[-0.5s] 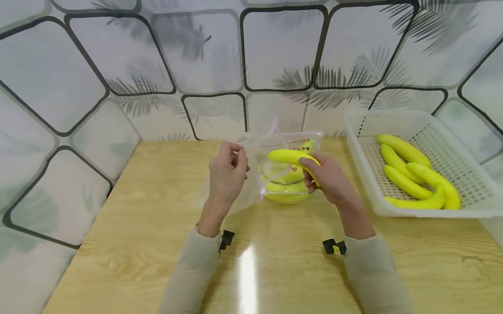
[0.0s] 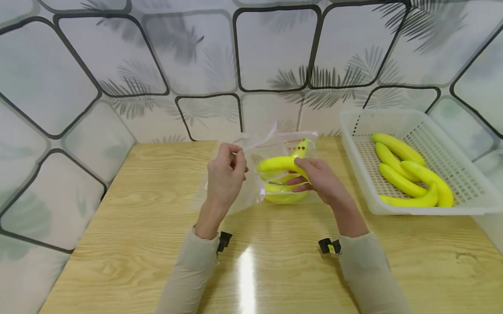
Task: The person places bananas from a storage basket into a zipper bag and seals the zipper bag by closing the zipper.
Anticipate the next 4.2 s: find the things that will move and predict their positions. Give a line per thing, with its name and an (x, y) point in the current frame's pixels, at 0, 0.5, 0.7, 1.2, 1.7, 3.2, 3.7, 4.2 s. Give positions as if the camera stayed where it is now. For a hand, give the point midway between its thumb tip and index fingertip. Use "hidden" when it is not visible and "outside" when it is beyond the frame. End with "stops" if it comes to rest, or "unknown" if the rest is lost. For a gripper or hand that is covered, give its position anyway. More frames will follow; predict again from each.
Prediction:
yellow banana: (286, 164) (286, 165) (285, 164) (286, 165) (273, 170) (252, 182) stops

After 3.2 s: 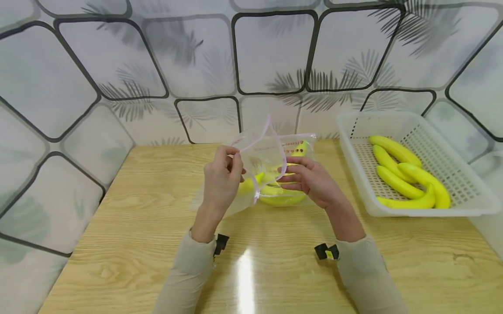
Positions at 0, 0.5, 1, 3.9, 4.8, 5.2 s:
yellow banana: (430, 181) (430, 181) (430, 181) (425, 177) (415, 120) (379, 126)
right hand: (285, 164) (287, 165) (293, 163) (422, 167) (417, 121) (381, 127)

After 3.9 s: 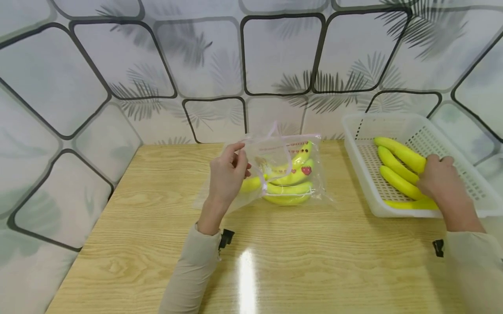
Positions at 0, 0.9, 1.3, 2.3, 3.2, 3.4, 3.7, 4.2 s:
yellow banana: (431, 179) (422, 122) (386, 126) (301, 166) (294, 174) (293, 173) (292, 172) (285, 168)
right hand: (427, 168) (423, 122) (388, 128) (304, 167) (297, 168) stops

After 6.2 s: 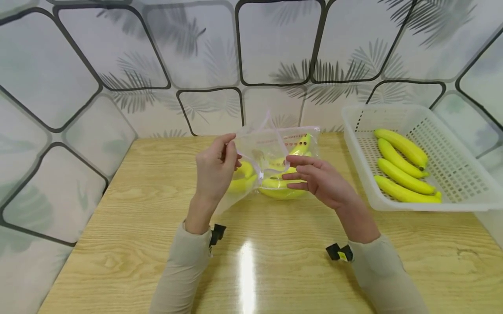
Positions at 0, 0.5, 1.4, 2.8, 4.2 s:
yellow banana: (405, 194) (405, 194) (405, 194) hidden (396, 137)
right hand: (289, 164) (294, 163) (389, 149) unknown

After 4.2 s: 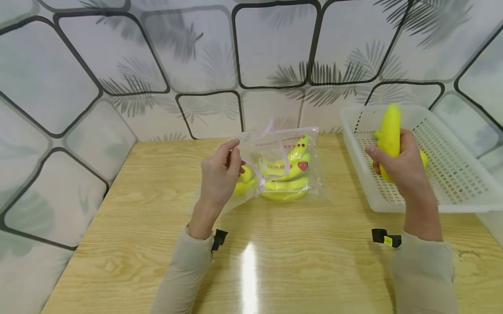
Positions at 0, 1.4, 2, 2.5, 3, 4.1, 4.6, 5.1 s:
clear zipper bag with pink zip: (245, 170) (246, 171) (244, 172) (243, 173) (242, 173) (242, 172) (233, 166) (215, 153)
yellow banana: (243, 187) (245, 187) (244, 187) (243, 187) (242, 188) (240, 188) (223, 187) (218, 175)
yellow banana: (245, 174) (247, 174) (246, 175) (245, 177) (243, 178) (243, 178) (229, 173) (226, 160)
yellow banana: (390, 140) (310, 170) (291, 165) (282, 168) (281, 162) (267, 162) (237, 159) (224, 142)
left hand: (240, 146) (242, 146) (241, 147) (242, 147) (242, 147) (238, 146) (219, 129) (183, 102)
right hand: (377, 140) (305, 161) (304, 163) (297, 170) (302, 164) (288, 163) (281, 154) (248, 116)

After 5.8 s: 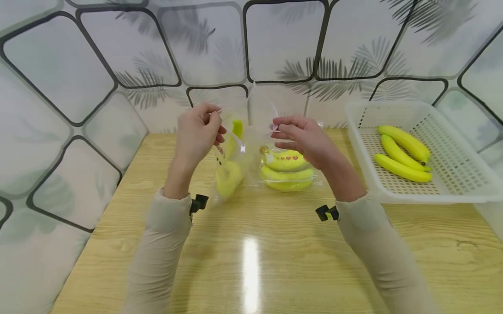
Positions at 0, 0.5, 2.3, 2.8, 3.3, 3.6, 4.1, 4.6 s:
clear zipper bag with pink zip: (237, 148) (255, 165) (243, 166) stops
yellow banana: (228, 181) (235, 194) (205, 181) stops
yellow banana: (233, 170) (240, 184) (214, 169) (214, 169) (214, 169) (214, 169) (214, 169) (213, 165)
yellow banana: (234, 140) hidden (219, 153) stops
yellow banana: (402, 170) (402, 170) hidden hidden (397, 164) (402, 128) (346, 127) (305, 147)
left hand: (221, 112) (257, 133) (262, 141) (257, 139) stops
right hand: (275, 125) (297, 152) unknown

